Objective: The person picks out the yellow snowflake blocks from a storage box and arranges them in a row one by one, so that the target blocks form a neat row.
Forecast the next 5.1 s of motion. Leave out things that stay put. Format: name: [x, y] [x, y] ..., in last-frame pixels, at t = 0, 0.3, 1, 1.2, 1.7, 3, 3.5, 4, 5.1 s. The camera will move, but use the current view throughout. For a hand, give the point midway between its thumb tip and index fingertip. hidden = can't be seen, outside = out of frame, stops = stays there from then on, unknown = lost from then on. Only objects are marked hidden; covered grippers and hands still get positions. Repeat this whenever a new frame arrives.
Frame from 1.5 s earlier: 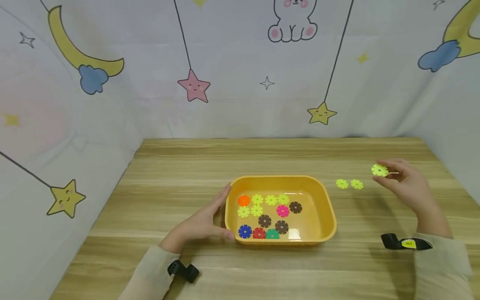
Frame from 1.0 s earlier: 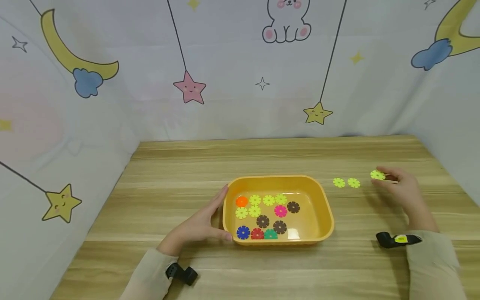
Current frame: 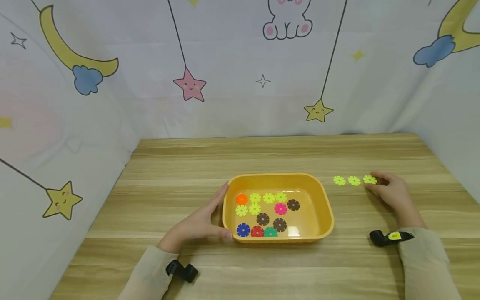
right hand: [361, 177] [360, 177] [364, 172] [360, 163] [341, 158] [277, 178] [257, 188] [243, 194] [235, 204]

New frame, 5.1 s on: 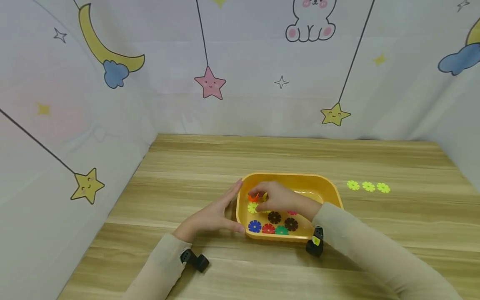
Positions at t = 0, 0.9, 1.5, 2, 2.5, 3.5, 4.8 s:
yellow snowflake block: [253, 208] [253, 208] [253, 209] [253, 210] [253, 211] [252, 215] [248, 222]
right hand: [248, 201] [248, 205] [247, 209] [247, 210] [248, 211] [245, 216] [245, 220]

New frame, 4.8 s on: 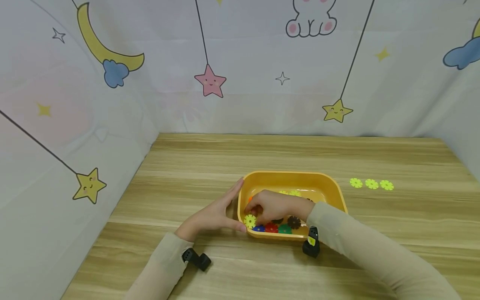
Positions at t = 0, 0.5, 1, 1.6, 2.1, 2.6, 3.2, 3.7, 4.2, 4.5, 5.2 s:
yellow snowflake block: [250, 221] [252, 225] [253, 226] [250, 221] [256, 208] [277, 192] [318, 176] [374, 163] [405, 166] [409, 175] [405, 182]
right hand: [246, 218] [247, 224] [250, 227] [246, 222] [249, 209] [270, 194] [310, 178] [364, 166] [395, 165] [398, 173] [395, 179]

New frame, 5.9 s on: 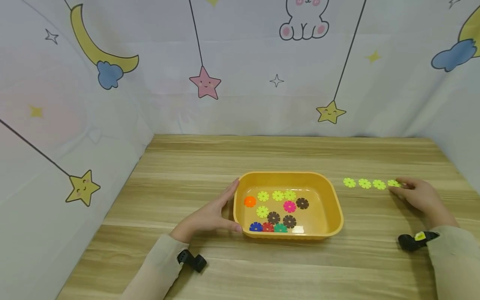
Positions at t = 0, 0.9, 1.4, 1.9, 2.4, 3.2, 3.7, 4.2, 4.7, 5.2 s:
yellow snowflake block: [263, 212] [263, 212] [263, 212] [263, 212] [263, 212] [263, 212] [263, 212] [262, 212] [261, 211] [264, 201]
right hand: [387, 181] [357, 156] [318, 167] [290, 180] [268, 191] [256, 205] [255, 210] [255, 212] [255, 212] [259, 202]

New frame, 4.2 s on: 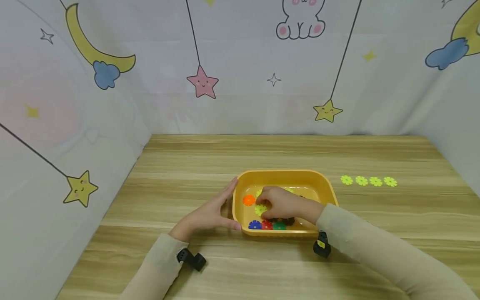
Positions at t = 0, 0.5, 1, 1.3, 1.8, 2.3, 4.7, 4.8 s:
yellow snowflake block: [260, 210] [259, 209] [263, 200] [277, 191] [323, 175] [367, 163] [403, 182] [403, 184]
right hand: [254, 210] [253, 210] [257, 201] [273, 191] [315, 176] [358, 163] [399, 177] [398, 172]

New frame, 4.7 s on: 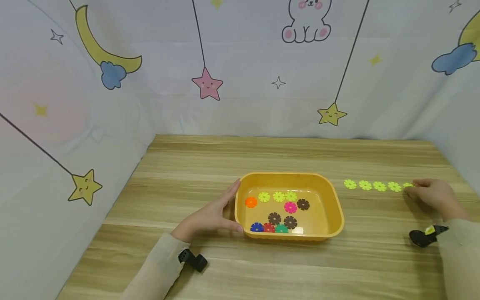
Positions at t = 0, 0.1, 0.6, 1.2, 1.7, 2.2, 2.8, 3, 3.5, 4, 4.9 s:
right hand: [403, 181] [403, 177] [365, 152] [306, 167] [275, 182] [266, 194] [280, 194] [282, 194] [282, 195] [281, 197] [280, 201]

